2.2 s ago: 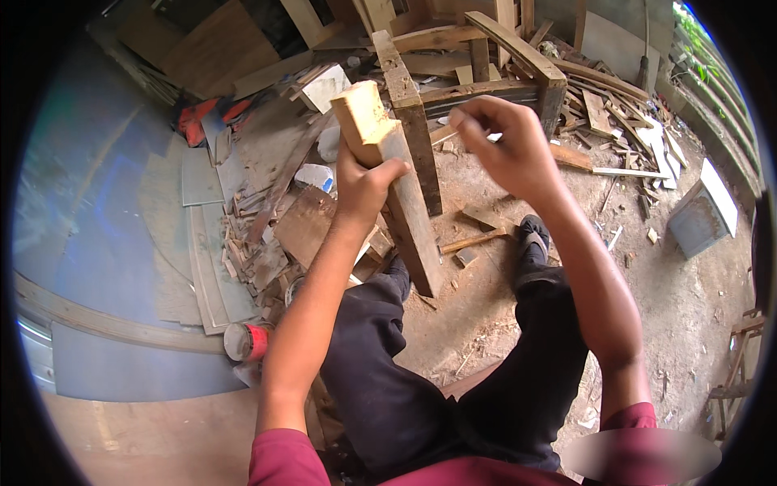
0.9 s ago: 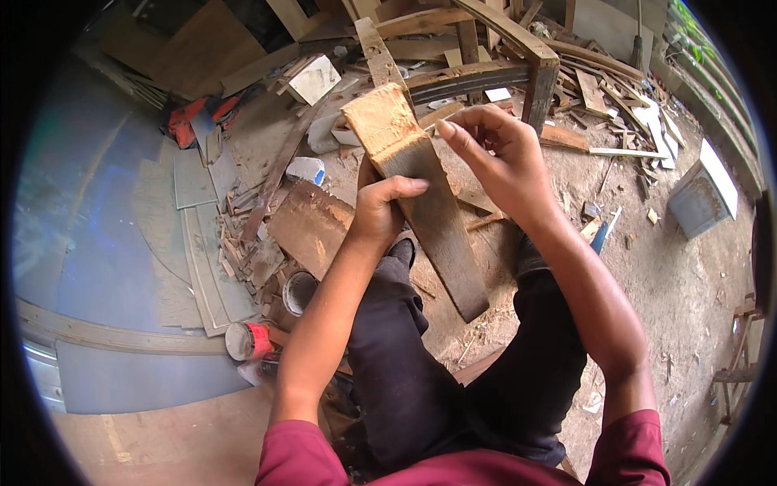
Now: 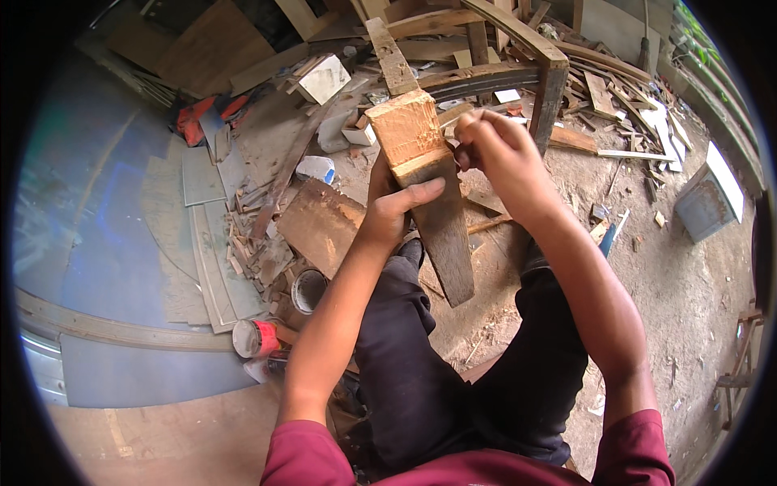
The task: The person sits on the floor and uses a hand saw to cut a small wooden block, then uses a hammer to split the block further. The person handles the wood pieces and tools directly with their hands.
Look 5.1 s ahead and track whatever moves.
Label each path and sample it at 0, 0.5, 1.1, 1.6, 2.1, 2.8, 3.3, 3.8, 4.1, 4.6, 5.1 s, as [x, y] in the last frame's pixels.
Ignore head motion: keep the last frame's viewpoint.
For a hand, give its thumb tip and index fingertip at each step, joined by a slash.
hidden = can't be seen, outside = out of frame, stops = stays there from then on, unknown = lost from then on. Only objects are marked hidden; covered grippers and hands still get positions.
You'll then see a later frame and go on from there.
notched wooden plank: [431, 200] [420, 172] [444, 211] [383, 209] [386, 194] [389, 162] [431, 137] [515, 213] [529, 208] [521, 197] [434, 188]
low wooden box with plywood top: [322, 226] [322, 226] [322, 226] [322, 226] [322, 226] [322, 226] [322, 226] [322, 226] [324, 234] [371, 241] [376, 247]
left hand: [434, 184]/[434, 131] [445, 198]/[429, 134] [466, 208]/[449, 155] [248, 179]/[285, 155] [236, 217]/[271, 177] [277, 179]/[303, 171] [340, 174]/[339, 195] [354, 238]/[371, 255] [338, 243]/[349, 241] [373, 274]/[380, 272] [323, 276]/[345, 253]
right hand: [466, 118]/[455, 133] [493, 107]/[483, 114] [489, 115]/[493, 132] [475, 189]/[494, 207] [494, 146]/[508, 170] [502, 120]/[499, 134] [533, 105]/[538, 108] [548, 156]/[562, 132] [576, 159]/[589, 139] [589, 145]/[592, 133] [585, 130]/[571, 122]

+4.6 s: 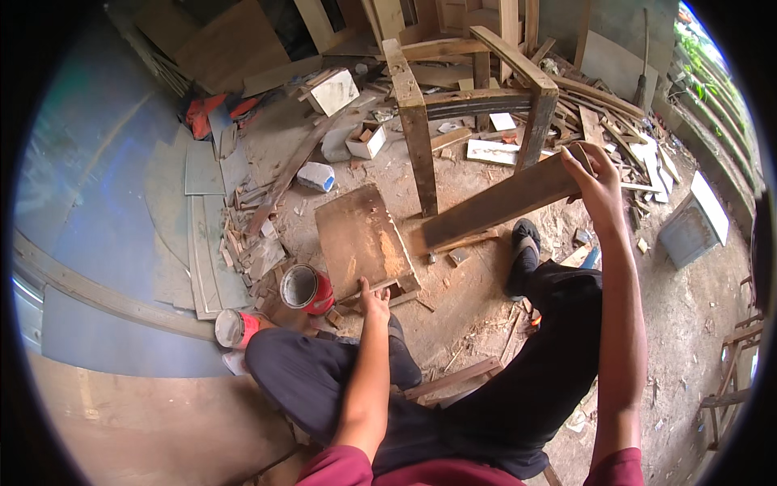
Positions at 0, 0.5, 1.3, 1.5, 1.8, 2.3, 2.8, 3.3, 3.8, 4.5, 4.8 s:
notched wooden plank: [504, 200] [427, 185] [330, 223] [370, 244] [347, 236] [359, 238] [369, 254] [357, 243] [356, 246] [355, 250] [356, 238]
left hand: [359, 275]/[366, 276] [315, 263]/[337, 247] [265, 259]/[277, 250] [325, 280]/[341, 300] [318, 270]/[319, 274] [361, 247]/[342, 232] [401, 242]/[379, 229] [388, 222]/[361, 216] [387, 222]/[360, 214] [393, 225]/[362, 215] [384, 226]/[355, 216]
right hand: [565, 154]/[570, 147] [560, 139]/[549, 134] [410, 158]/[410, 169] [428, 202]/[442, 197] [431, 215]/[432, 219] [486, 283]/[489, 287] [472, 288]/[476, 286] [468, 286]/[472, 286] [472, 281]/[474, 279] [475, 249]/[475, 234] [531, 271]/[550, 264]

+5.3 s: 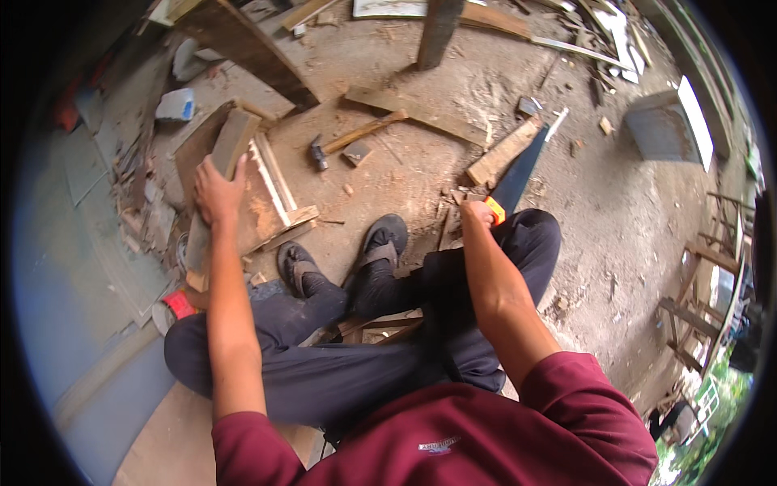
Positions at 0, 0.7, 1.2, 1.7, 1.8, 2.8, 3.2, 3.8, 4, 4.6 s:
notched wooden plank: [215, 194] [218, 198] [229, 205] [236, 201] [236, 202] [235, 199] [236, 199] [234, 200] stops
hand saw with orange handle: [512, 185] [456, 190] [303, 351] [246, 323] [243, 317] [235, 303] [237, 264] [236, 269] [242, 269] [250, 263]
left hand: [244, 157]/[208, 156] [251, 154]/[215, 152] [276, 182]/[244, 158] [262, 175]/[251, 165] [260, 175]/[250, 165] [250, 149]/[254, 150] [248, 150]/[252, 147] [246, 145]/[251, 149] [246, 146]/[250, 149] [258, 154]/[250, 153]
right hand: [480, 209]/[483, 213] [479, 197]/[479, 193] [410, 306]/[418, 293] [380, 302]/[379, 285] [377, 298]/[375, 281] [357, 291]/[358, 280] [345, 297]/[352, 285] [350, 292]/[359, 277] stops

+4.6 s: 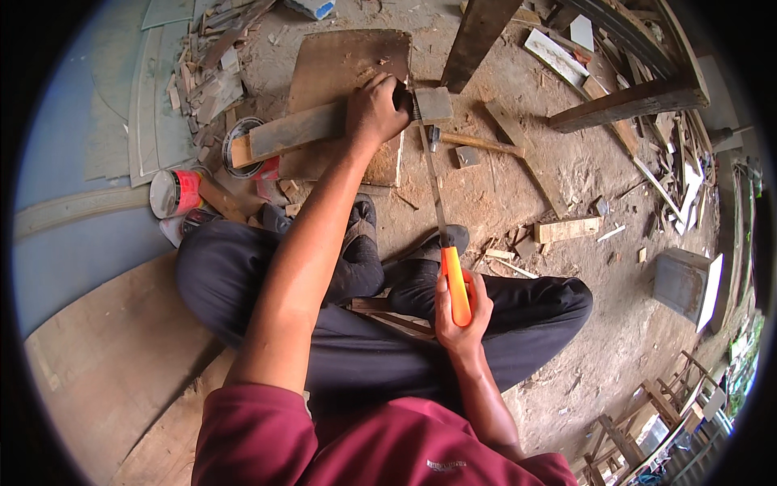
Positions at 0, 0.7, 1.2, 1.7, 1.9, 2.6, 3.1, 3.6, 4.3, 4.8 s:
hand saw with orange handle: [438, 207] [434, 198] [438, 203] [438, 202] [432, 145] [429, 129] [434, 161] [444, 201] [436, 143] [430, 147]
left hand: [405, 97]/[395, 90] [409, 93]/[398, 88] [410, 97]/[399, 91] [409, 93]/[397, 90] [412, 93]/[400, 89] [411, 91]/[399, 88] [398, 79]/[396, 84] [399, 78]/[396, 85] [396, 73]/[393, 79] [401, 101]/[396, 100]
right hand: [441, 279]/[451, 271] [436, 268]/[445, 263] [441, 274]/[448, 266] [440, 271]/[447, 264] [443, 218]/[447, 216] [439, 201]/[447, 198] [446, 242]/[452, 237] [456, 283]/[461, 275] [453, 221]/[456, 216] [422, 212]/[439, 205]

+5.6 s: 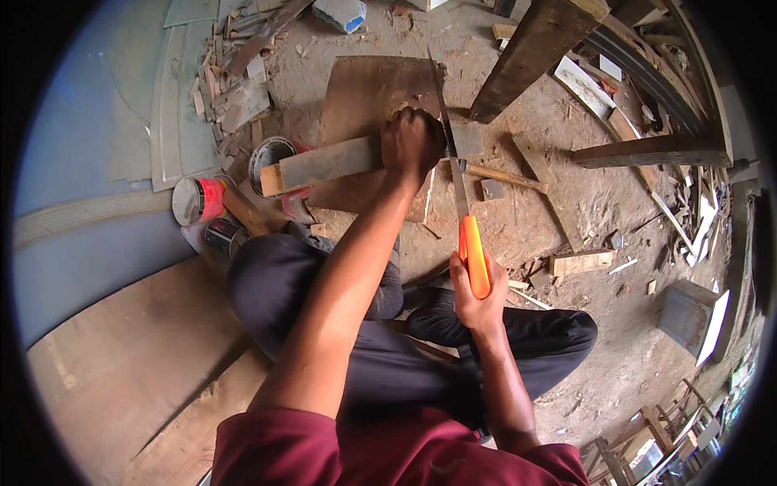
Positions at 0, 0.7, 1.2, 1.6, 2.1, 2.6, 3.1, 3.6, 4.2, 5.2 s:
hand saw with orange handle: [458, 182] [466, 228] [474, 234] [473, 221] [463, 183] [462, 172] [459, 149] [458, 155] [463, 175] [465, 170]
left hand: [428, 127]/[422, 127] [417, 119]/[417, 116] [421, 114]/[417, 114] [424, 112]/[417, 114] [416, 113]/[415, 112] [414, 118]/[413, 115] [418, 112]/[412, 110] [415, 118]/[413, 118] [414, 110]/[413, 113] [412, 113]/[411, 108]
right hand: [456, 261]/[464, 273] [466, 330]/[472, 330] [480, 333]/[487, 337] [479, 322]/[486, 326] [474, 268]/[479, 274] [476, 257]/[479, 263] [474, 231]/[477, 238] [470, 239]/[474, 244] [479, 263]/[482, 269] [476, 249]/[479, 260]

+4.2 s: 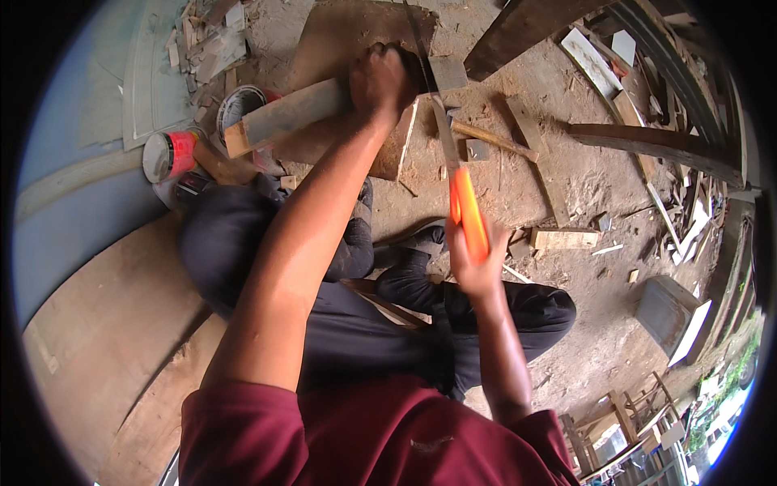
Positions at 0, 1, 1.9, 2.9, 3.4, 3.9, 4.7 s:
notched wooden plank: [344, 96] [347, 94] [346, 95] [341, 88] [368, 92] [351, 112] [337, 105]
hand saw with orange handle: [446, 134] [449, 128] [448, 114] [448, 89] [476, 149] [452, 143] [451, 120]
left hand: [400, 59]/[398, 62] [398, 62]/[397, 56] [406, 62]/[397, 59] [407, 55]/[400, 58] [445, 93]/[445, 84] [417, 98]/[410, 90] [391, 46]/[373, 56]
right hand: [455, 233]/[458, 239] [453, 217]/[455, 229] [469, 208]/[468, 213] [445, 165]/[452, 167] [458, 210]/[450, 227] [441, 217]/[436, 229] [447, 214]/[444, 221]

